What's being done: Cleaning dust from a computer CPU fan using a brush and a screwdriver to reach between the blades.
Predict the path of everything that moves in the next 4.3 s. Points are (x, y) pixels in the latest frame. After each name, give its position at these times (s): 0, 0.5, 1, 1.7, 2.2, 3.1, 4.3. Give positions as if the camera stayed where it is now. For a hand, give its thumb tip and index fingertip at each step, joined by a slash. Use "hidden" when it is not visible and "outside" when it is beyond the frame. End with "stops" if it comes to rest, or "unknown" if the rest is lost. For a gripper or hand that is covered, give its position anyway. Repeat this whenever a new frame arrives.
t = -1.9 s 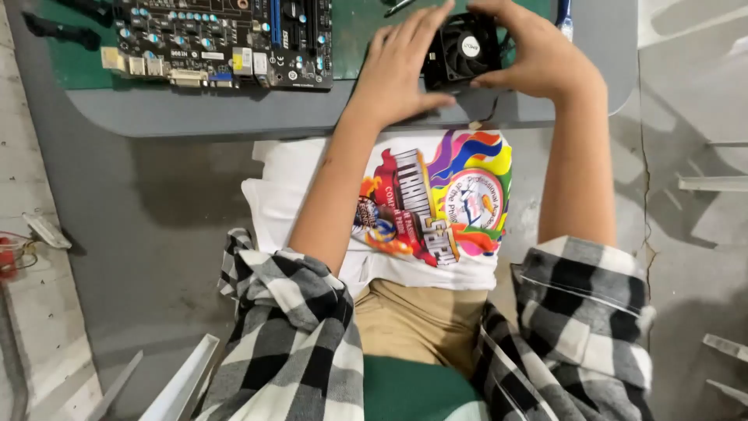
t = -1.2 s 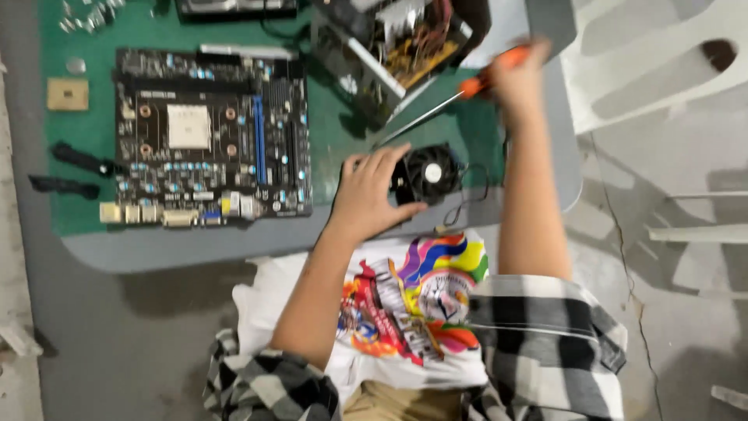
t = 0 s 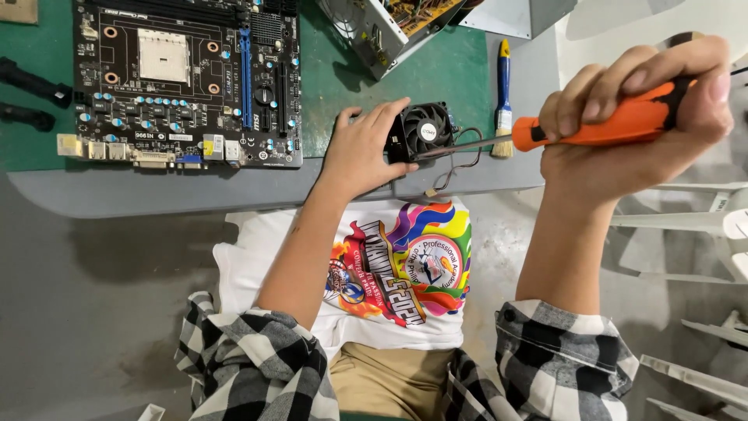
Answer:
orange-handled screwdriver: (567, 129) (529, 98) (565, 118) (541, 126) (552, 138) (523, 150) (550, 180)
right hand: (715, 83)/(640, 87) (644, 59)/(588, 29) (727, 117)/(579, 85) (627, 122)/(599, 72) (640, 143)/(604, 92) (539, 198)/(558, 120) (592, 213)/(568, 142)

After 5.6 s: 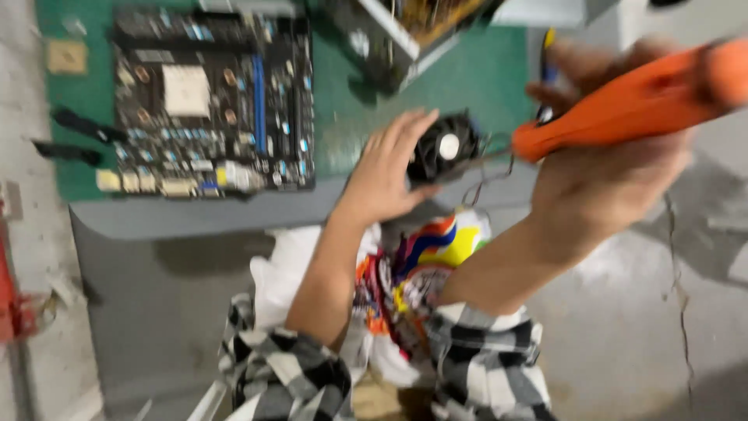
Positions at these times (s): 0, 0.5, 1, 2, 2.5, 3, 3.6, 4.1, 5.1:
orange-handled screwdriver: (590, 120) (598, 155) (599, 154) (587, 195) (562, 138) (558, 174) (554, 126) (546, 136) (539, 156)
black CPU cooling fan: (445, 147) (451, 145) (444, 148) (446, 149) (467, 144) hidden hidden hidden hidden
left hand: (444, 188)/(434, 114) (420, 181)/(451, 145) (431, 189)/(432, 119) (433, 187)/(434, 120) (522, 159)/(554, 54) (531, 209)/(568, 114) (537, 194)/(546, 70) (531, 183)/(542, 80) (502, 166)/(524, 103)
right hand: (661, 141)/(645, 51) (693, 215)/(662, 102) (694, 185)/(655, 108) (618, 280)/(561, 172) (631, 174)/(593, 92) (506, 224)/(652, 92) (527, 164)/(659, 68) (532, 181)/(656, 82) (496, 161)/(554, 83)

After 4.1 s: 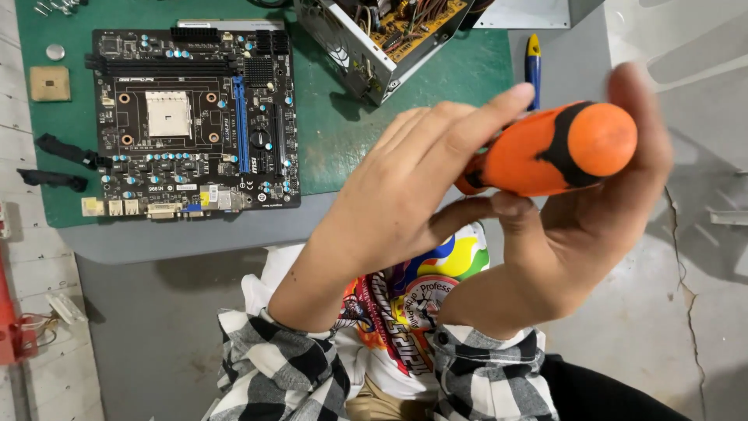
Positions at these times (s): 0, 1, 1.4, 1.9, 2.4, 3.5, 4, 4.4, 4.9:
orange-handled screwdriver: (526, 156) (523, 173) (553, 170) (647, 189) (657, 202) (557, 174) (534, 214) (528, 206) (524, 186)
left hand: (514, 203)/(519, 99) (486, 183)/(504, 120) (513, 174)/(527, 93) (415, 175)/(430, 115) (421, 195)/(410, 124) stops
right hand: (513, 203)/(636, 98) (480, 178)/(533, 100) (489, 182)/(578, 75) (723, 217)/(746, 189) (690, 222)/outside (639, 193)/(736, 117) (695, 251)/(670, 171) (690, 240)/(659, 157) (691, 196)/(604, 114)

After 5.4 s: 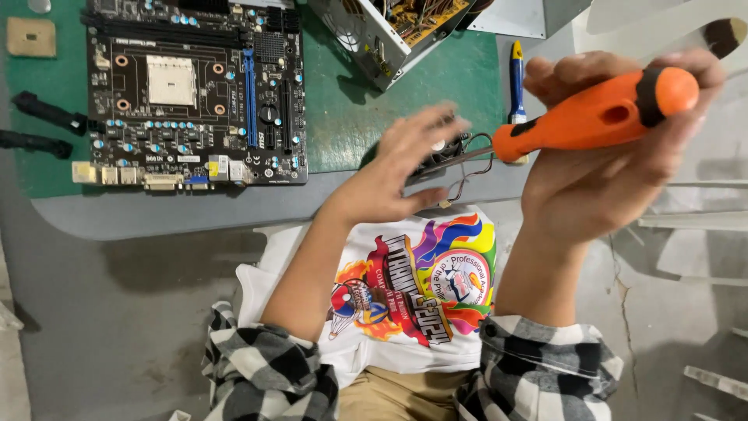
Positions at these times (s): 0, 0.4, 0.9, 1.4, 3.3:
orange-handled screwdriver: (561, 125) (570, 124) (573, 128) (567, 112) (507, 48)
left hand: (451, 192)/(465, 126) (507, 161)/(479, 150) (481, 164)/(482, 155) (478, 164)/(488, 149) (426, 179)/(403, 122)
right hand: (684, 130)/(662, 76) (575, 103)/(667, 63) (544, 133)/(594, 76) (532, 116)/(681, 48) outside/(552, 50)

